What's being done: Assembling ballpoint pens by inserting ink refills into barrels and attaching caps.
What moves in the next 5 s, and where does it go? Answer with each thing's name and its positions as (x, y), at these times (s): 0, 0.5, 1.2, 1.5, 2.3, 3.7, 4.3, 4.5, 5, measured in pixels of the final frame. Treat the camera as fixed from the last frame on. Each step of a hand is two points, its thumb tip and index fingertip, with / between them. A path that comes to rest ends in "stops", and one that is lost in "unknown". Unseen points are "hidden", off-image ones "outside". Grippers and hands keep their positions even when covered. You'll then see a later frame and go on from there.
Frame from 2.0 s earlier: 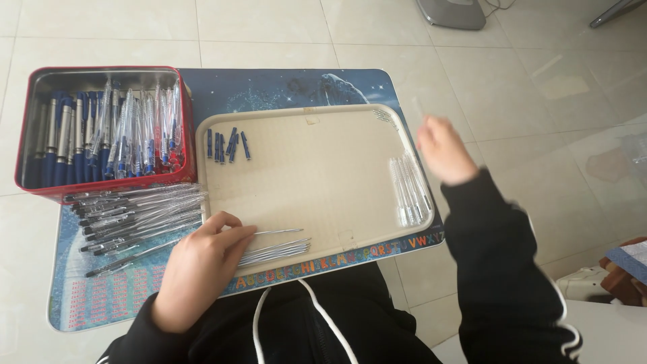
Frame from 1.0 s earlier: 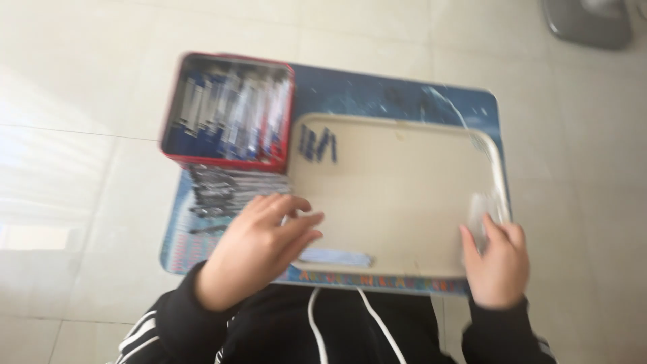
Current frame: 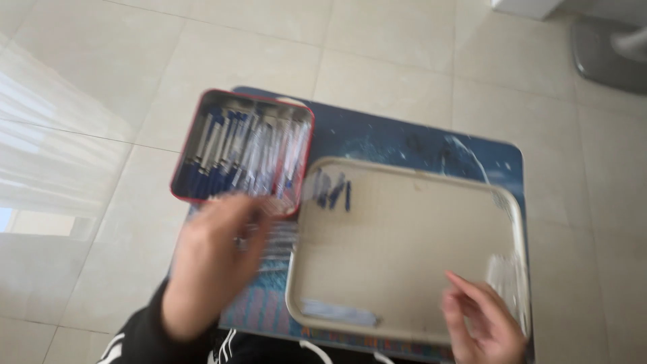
clear pen barrel: (298, 192) (457, 356) (447, 326) (455, 329) outside (516, 194) (509, 299) (496, 295) (514, 315)
blue pen cap with clip: hidden (406, 340) (384, 323) (350, 214) hidden hidden hidden hidden hidden
thin ink refill: hidden hidden hidden hidden (416, 335) (352, 295) (354, 310) (354, 312) (353, 321)
left hand: (273, 219)/(272, 208) (398, 354)/(400, 344) (366, 324)/(359, 330) (352, 234)/(338, 244) (389, 330)/(395, 332) (335, 296)/(335, 294) (340, 310)/(336, 309) (334, 314)/(336, 315) (345, 334)/(348, 319)
right hand: (446, 299)/(447, 276) (434, 351)/(429, 336) (443, 327)/(436, 315) (449, 328)/(440, 317) outside/(480, 355) (492, 205)/(501, 204) (510, 314)/(513, 304) (499, 306)/(502, 307) (502, 307)/(522, 307)

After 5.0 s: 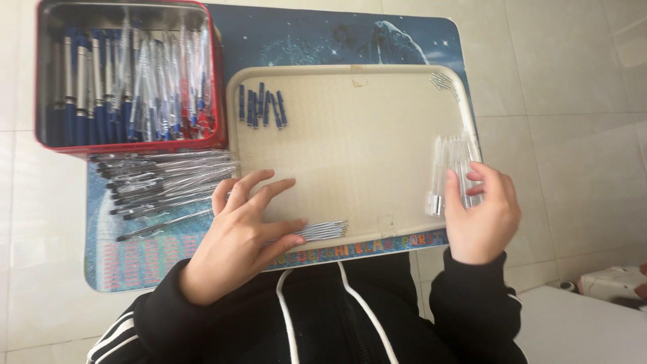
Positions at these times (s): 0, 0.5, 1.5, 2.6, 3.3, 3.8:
clear pen barrel: hidden (113, 70) (392, 231) (429, 218) (423, 201) (431, 208)
blue pen cap with clip: hidden hidden (337, 243) (374, 224) (280, 135) hidden
left hand: (302, 239)/(303, 226) (138, 111)/(120, 127) (329, 248)/(328, 241) (367, 241)/(360, 221) (284, 161)/(280, 171) (325, 179)/(328, 157)
right hand: (454, 173)/(471, 166) (407, 196)/(411, 186) (365, 242)/(350, 214) (399, 224)/(398, 214) (412, 205)/(406, 195) (403, 211)/(392, 199)

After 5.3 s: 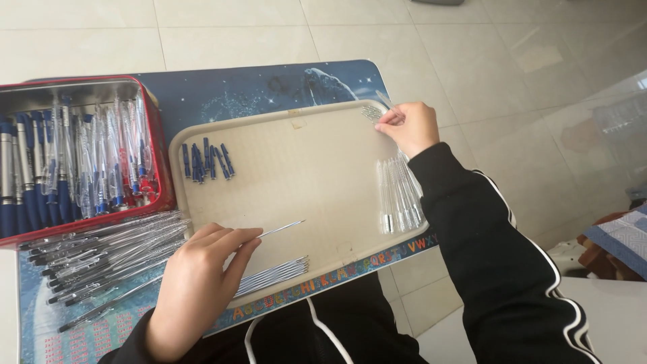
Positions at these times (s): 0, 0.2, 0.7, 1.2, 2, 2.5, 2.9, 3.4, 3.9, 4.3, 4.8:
clear pen barrel: (388, 106) (406, 98) (416, 184) (407, 189) hidden hidden hidden hidden hidden hidden hidden
thin ink refill: (265, 234) (265, 236) (268, 253) (265, 267) (270, 261) stops
clear pen barrel: hidden hidden hidden hidden hidden (87, 148) (181, 147) (363, 249) (361, 232) (373, 228) (385, 230)
blue pen cap with clip: hidden hidden hidden hidden hidden hidden hidden (315, 258) (297, 249) (213, 155) hidden
left hand: (255, 246)/(258, 236) (257, 246)/(257, 239) (263, 267)/(270, 251) (258, 281)/(270, 266) (125, 185)/(93, 173) (125, 181)/(94, 164) (141, 220)/(143, 209) (308, 272)/(306, 263) (283, 264)/(279, 259) (215, 182)/(219, 190) (302, 267)/(312, 253)
right hand: (378, 126)/(382, 126) (399, 112)/(407, 102) (419, 190)/(418, 177) (408, 192)/(414, 189) (361, 218)/(359, 207) (361, 219)/(358, 213) (345, 249)/(338, 222) (353, 252)/(336, 243) (359, 237)/(345, 230) (362, 233)/(352, 226) (355, 238)/(346, 235)

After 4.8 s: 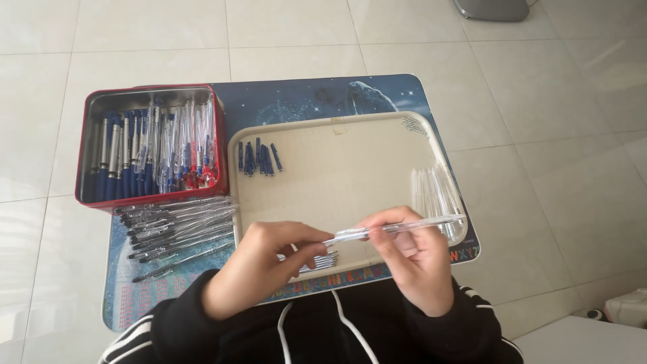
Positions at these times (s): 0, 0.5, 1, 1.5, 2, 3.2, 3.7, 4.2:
clear pen barrel: (402, 226) (419, 207) (438, 132) (443, 121) (434, 194) hidden hidden hidden
thin ink refill: (369, 232) (315, 234) (302, 223) (295, 223) (293, 248) hidden hidden hidden
clear pen barrel: hidden hidden hidden hidden hidden (180, 128) (375, 239) (378, 238)
left hand: (324, 253)/(334, 243) (296, 250)/(303, 238) (283, 238)/(289, 229) (277, 232)/(279, 226) (269, 258)/(283, 244) (167, 155)/(170, 161) (316, 259)/(313, 251) (316, 243)/(313, 248)
right hand: (373, 230)/(366, 229) (411, 209)/(396, 207) (411, 147)/(410, 143) (436, 127)/(441, 120) (440, 205)/(440, 192) (389, 217)/(390, 205) (359, 248)/(353, 238) (364, 244)/(362, 233)

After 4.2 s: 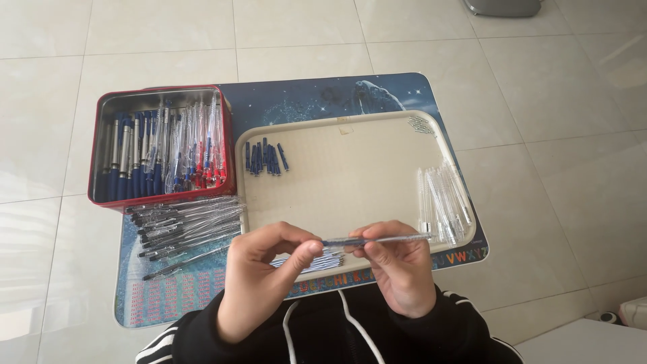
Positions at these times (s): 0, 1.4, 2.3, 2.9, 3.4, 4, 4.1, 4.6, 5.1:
clear pen barrel: (382, 240) (470, 202) (414, 98) (458, 183) (443, 197) hidden hidden hidden hidden
thin ink refill: hidden (313, 231) (305, 217) (300, 219) (293, 252) hidden hidden hidden hidden
clear pen barrel: hidden hidden hidden hidden hidden hidden hidden (190, 132) (387, 244)
left hand: (319, 244)/(316, 249) (299, 240)/(308, 245) (289, 230)/(296, 217) (283, 230)/(288, 224) (272, 256)/(282, 250) (195, 164)/(179, 164) (205, 160)/(191, 162) (186, 161)/(181, 163) (322, 261)/(323, 249)
right hand: (368, 245)/(366, 234) (443, 199)/(428, 208) (401, 126)/(406, 125) (466, 196)/(465, 181) (448, 205)/(451, 200) (445, 200)/(445, 199) (431, 202)/(429, 200) (427, 212)/(420, 216) (375, 253)/(362, 238)

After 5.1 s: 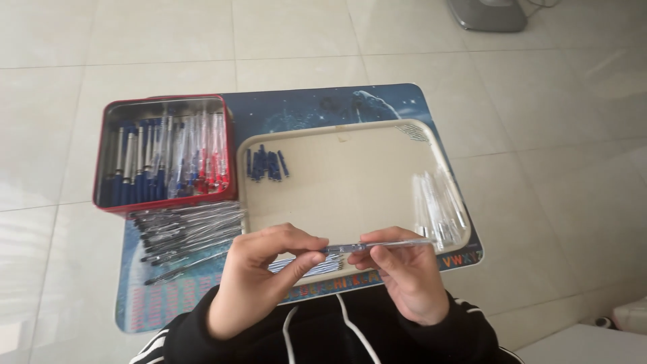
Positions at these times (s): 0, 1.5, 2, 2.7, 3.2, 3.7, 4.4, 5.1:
clear pen barrel: (386, 244) (406, 223) (508, 204) (426, 115) (421, 112) (446, 198) (449, 194) hidden
blue pen cap with clip: (339, 249) (283, 156) stops
thin ink refill: hidden (379, 227) (320, 234) (300, 224) (297, 229) (296, 254) (298, 254) hidden
left hand: (325, 260)/(325, 249) (339, 244)/(347, 222) (297, 243)/(305, 241) (275, 235)/(279, 231) (271, 238)/(273, 235) (279, 260)/(279, 258) (265, 257)/(288, 254) (151, 171)/(153, 177)
right hand: (375, 254)/(362, 240) (382, 225)/(374, 227) (469, 201)/(452, 205) (405, 143)/(407, 142) (420, 120)/(427, 134) (452, 209)/(448, 195) (449, 202)/(453, 191) (382, 220)/(391, 188)

